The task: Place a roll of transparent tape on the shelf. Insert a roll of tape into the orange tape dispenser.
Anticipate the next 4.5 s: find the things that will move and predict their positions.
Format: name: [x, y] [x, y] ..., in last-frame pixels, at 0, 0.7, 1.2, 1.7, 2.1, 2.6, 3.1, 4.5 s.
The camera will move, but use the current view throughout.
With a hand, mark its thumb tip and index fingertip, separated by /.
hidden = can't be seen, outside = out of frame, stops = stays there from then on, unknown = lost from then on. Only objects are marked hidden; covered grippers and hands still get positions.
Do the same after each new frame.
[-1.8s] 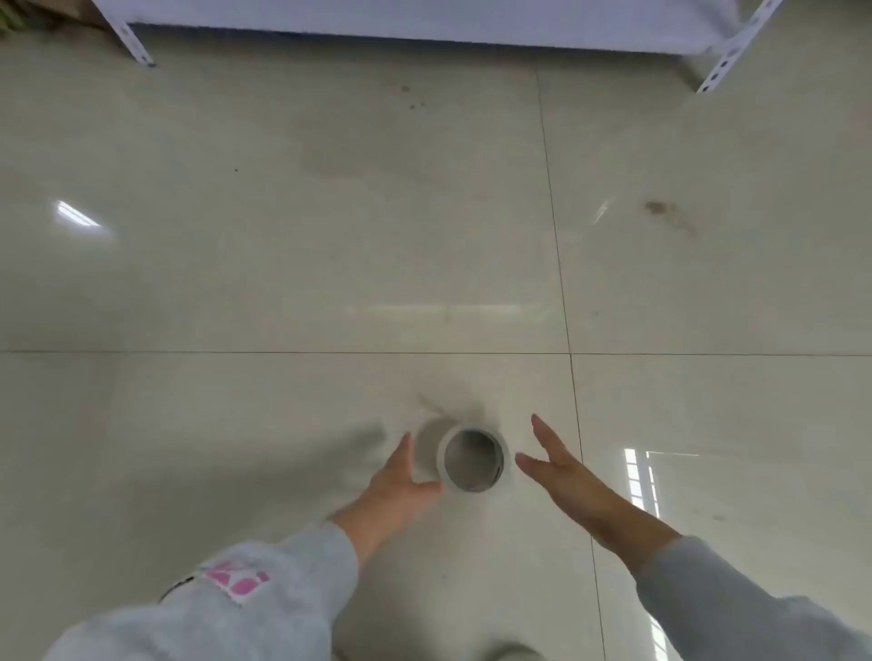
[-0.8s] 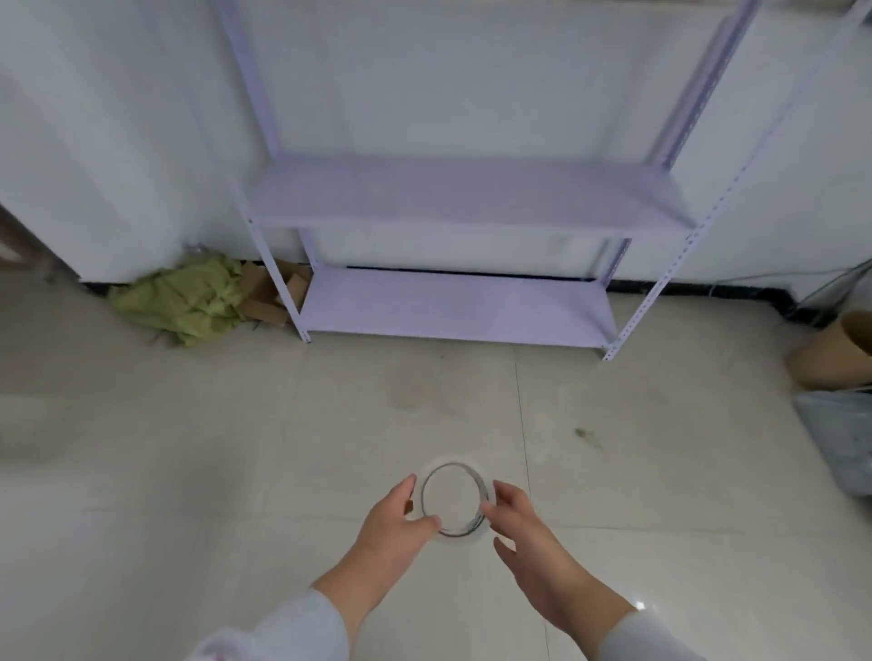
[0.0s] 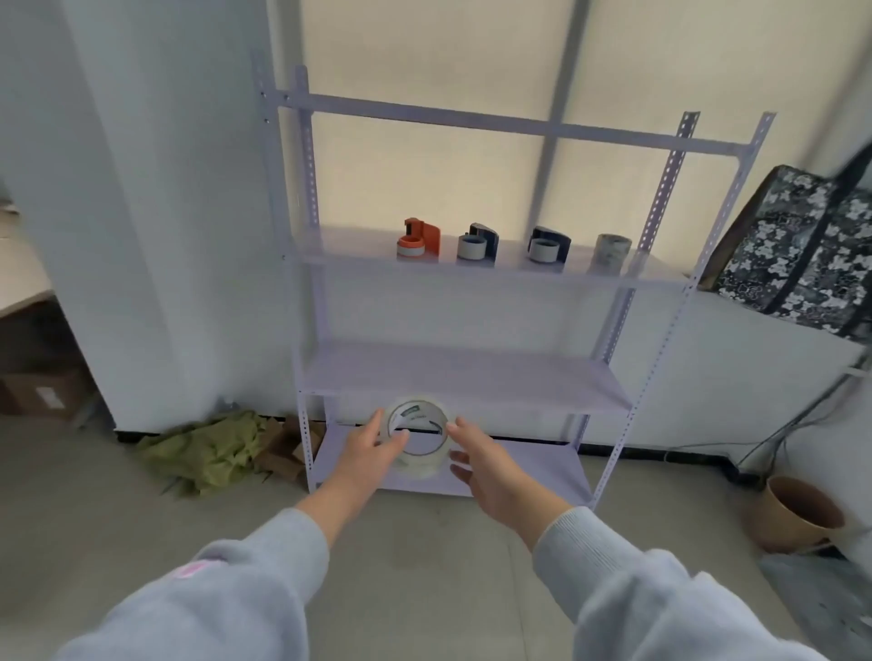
clear packing tape roll: [417, 435] [379, 266] [343, 217] [357, 221] [363, 209] [363, 209] [363, 209] [359, 224]
narrow white tape roll: [410, 251] [410, 251] [410, 251] [410, 251] [410, 251] [411, 241] [371, 209] [318, 238]
left hand: [412, 424]/[395, 408] [375, 276]/[376, 266] [342, 222]/[341, 225] [354, 220]/[351, 238] [391, 222]/[388, 216] [408, 218]/[404, 232] [363, 203]/[361, 201] [355, 217]/[344, 225]
right hand: [443, 424]/[454, 416] [389, 274]/[396, 268] [347, 223]/[364, 222] [358, 235]/[365, 231] [411, 243]/[406, 235] [406, 237]/[428, 230] [371, 224]/[379, 201] [363, 219]/[373, 223]

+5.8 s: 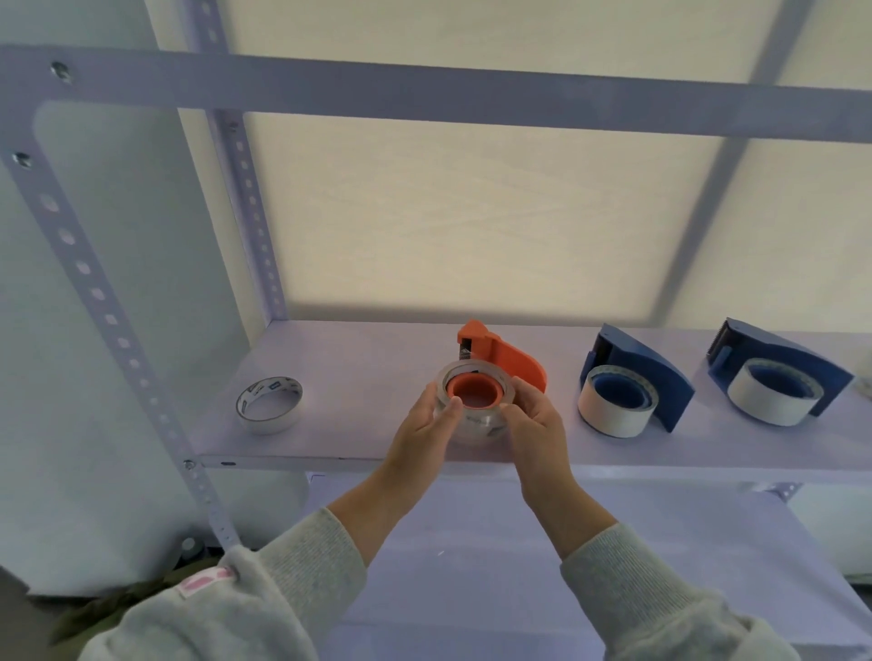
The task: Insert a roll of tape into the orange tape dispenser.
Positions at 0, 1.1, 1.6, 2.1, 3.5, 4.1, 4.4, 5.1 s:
clear packing tape roll: [476, 401] [485, 397] [483, 415] [487, 420] [490, 424] [490, 415] [500, 401] [514, 387]
orange tape dispenser: [496, 368] [496, 368] [474, 379] [470, 380] [466, 395] [456, 394] [456, 405] [469, 403]
left hand: [466, 391]/[471, 380] [456, 394]/[467, 406] [435, 379]/[413, 366] [437, 375]/[432, 378] [429, 361]/[415, 366] [411, 350]/[399, 356] [408, 348]/[399, 355] [396, 350]/[392, 356]
right hand: [498, 406]/[499, 375] [451, 422]/[507, 365] [458, 443]/[505, 384] [466, 444]/[505, 390] [495, 425]/[509, 386] [510, 420]/[508, 397] [520, 422]/[503, 401] [511, 437]/[535, 386]

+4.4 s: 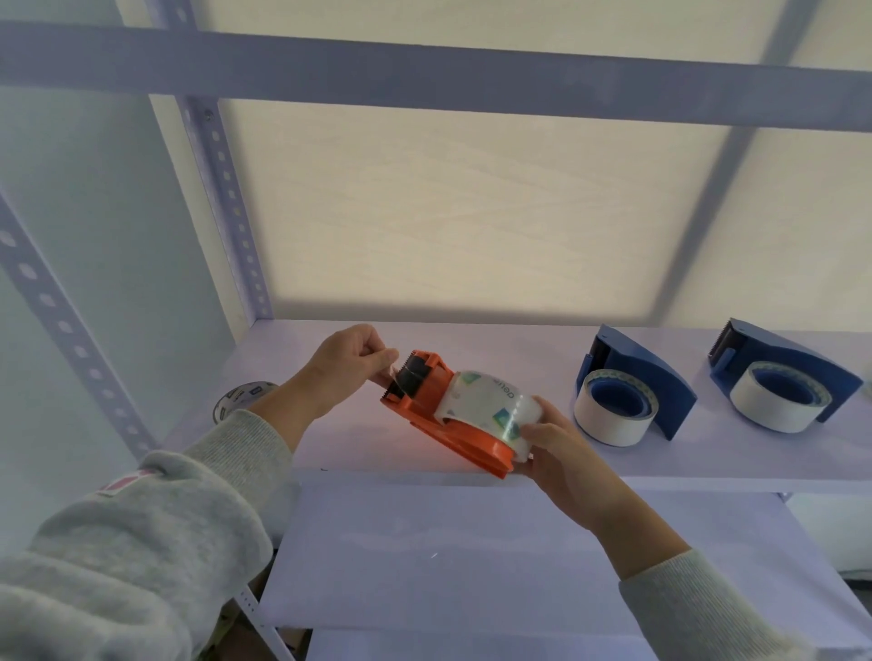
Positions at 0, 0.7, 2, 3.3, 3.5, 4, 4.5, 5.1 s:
clear packing tape roll: [490, 412] [506, 397] [500, 389] [445, 416] [434, 418] [421, 382] [422, 388] [411, 385]
orange tape dispenser: [444, 416] [458, 414] [446, 397] [457, 381] [457, 393] [458, 387] [454, 388] [465, 387]
left hand: [395, 353]/[384, 360] [382, 355]/[377, 362] [410, 348]/[405, 326] [451, 406]/[436, 423] [422, 412]/[420, 414] [494, 451]/[488, 377] [478, 440]/[482, 393] [471, 448]/[493, 415]
right hand: [511, 436]/[494, 410] [502, 450]/[528, 395] [476, 433]/[500, 378] [434, 476]/[466, 397] [488, 362]/[497, 345] [469, 341]/[442, 340] [447, 352]/[438, 349] [464, 334]/[461, 329]

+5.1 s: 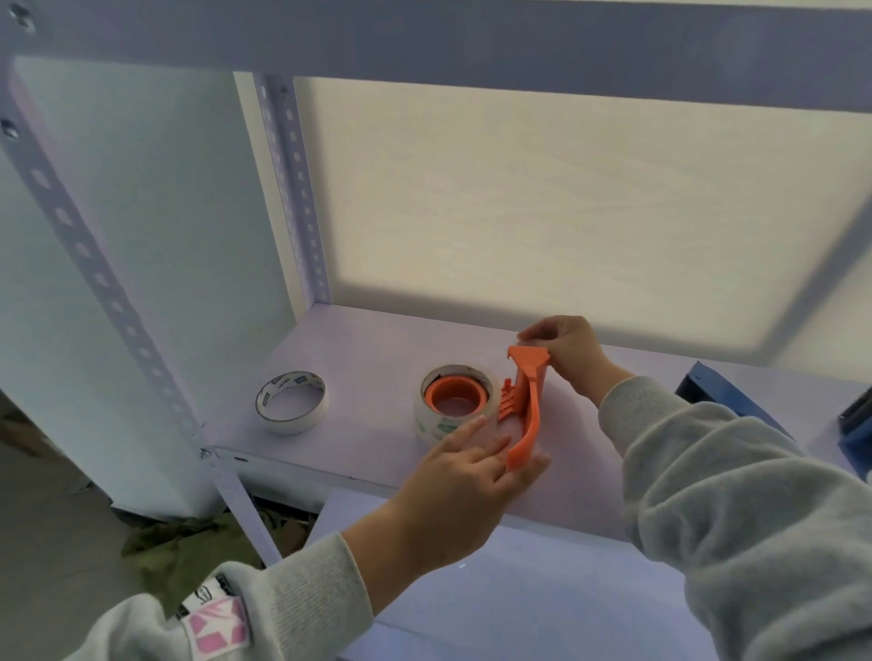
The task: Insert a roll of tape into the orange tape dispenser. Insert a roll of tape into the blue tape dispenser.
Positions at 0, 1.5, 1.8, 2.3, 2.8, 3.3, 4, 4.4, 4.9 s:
clear packing tape roll: [455, 403] [448, 385] [454, 381] [457, 378] [453, 394] stops
orange tape dispenser: [518, 402] [491, 382] [499, 381] [497, 371] [469, 377] stops
left hand: [513, 488]/[544, 454] [502, 411]/[473, 393] [510, 404]/[482, 395] [513, 407]/[483, 398] [577, 391]/[557, 309] [695, 402]/[678, 320] outside outside outside
right hand: [524, 348]/[521, 343] [566, 357]/[555, 326] [520, 397]/[528, 336] [519, 466]/[525, 385] [597, 410]/[608, 346] [732, 424]/[743, 362] outside outside outside

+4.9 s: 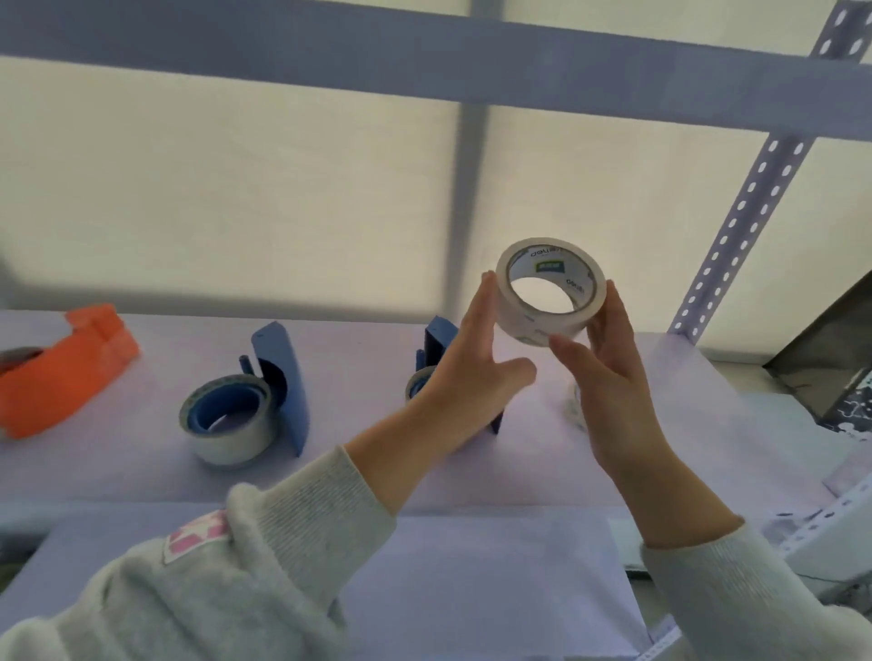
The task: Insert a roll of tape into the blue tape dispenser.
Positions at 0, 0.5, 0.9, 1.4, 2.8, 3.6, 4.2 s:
clear packing tape roll: [549, 289] [66, 337] [90, 410] [129, 418] [129, 418] [129, 418] [125, 406]
wide white tape roll: [229, 420] [229, 420] [229, 420] [229, 420] outside outside outside
left hand: [526, 373]/[510, 266] outside/[37, 310] [38, 460]/[64, 382] [36, 404]/[57, 365] outside outside outside/[10, 376]
right hand: [551, 341]/[578, 270] outside/[36, 318] [23, 482]/[58, 401] [149, 456]/[158, 428] outside outside [69, 445]/[113, 413]

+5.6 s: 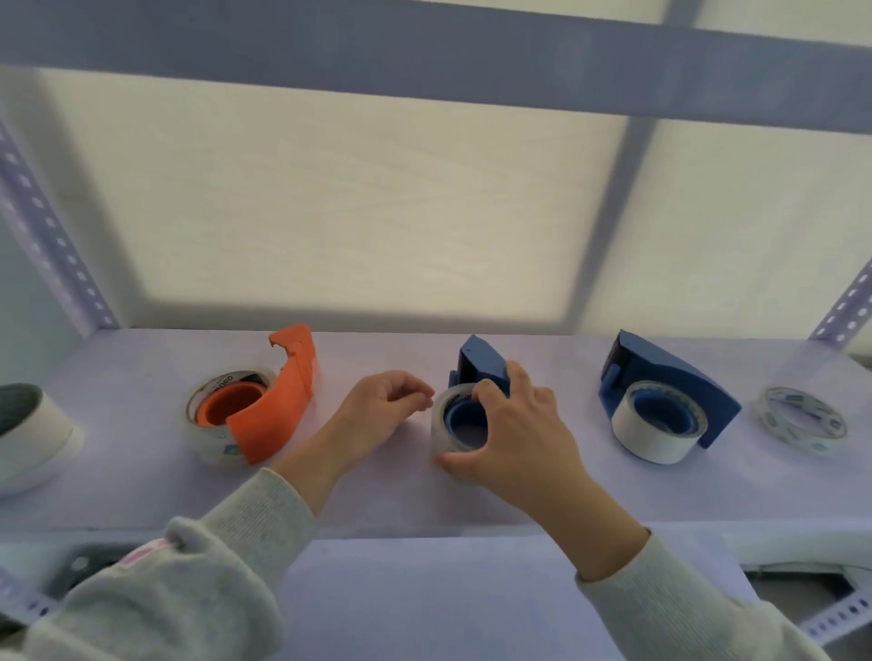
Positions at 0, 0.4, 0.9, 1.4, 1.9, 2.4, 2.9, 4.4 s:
clear packing tape roll: [462, 423] [465, 439] [475, 426] [456, 417] [456, 447] [449, 462] [454, 456] [451, 474]
blue tape dispenser: [480, 376] [461, 368] [487, 408] [455, 380] [462, 436] [462, 442] [453, 428] [448, 443]
left hand: [424, 399]/[433, 395] [422, 394]/[430, 389] [429, 390]/[415, 414] [484, 395]/[458, 389] [468, 454]/[471, 433] [467, 430]/[471, 449] [456, 461]/[471, 443] [453, 486]/[466, 458]
right hand: [436, 457]/[473, 394] [418, 406]/[443, 366] [460, 361]/[458, 378] [481, 367]/[485, 377] [492, 351]/[499, 363] [504, 382]/[505, 395] [532, 402]/[533, 410] [505, 405]/[507, 404]

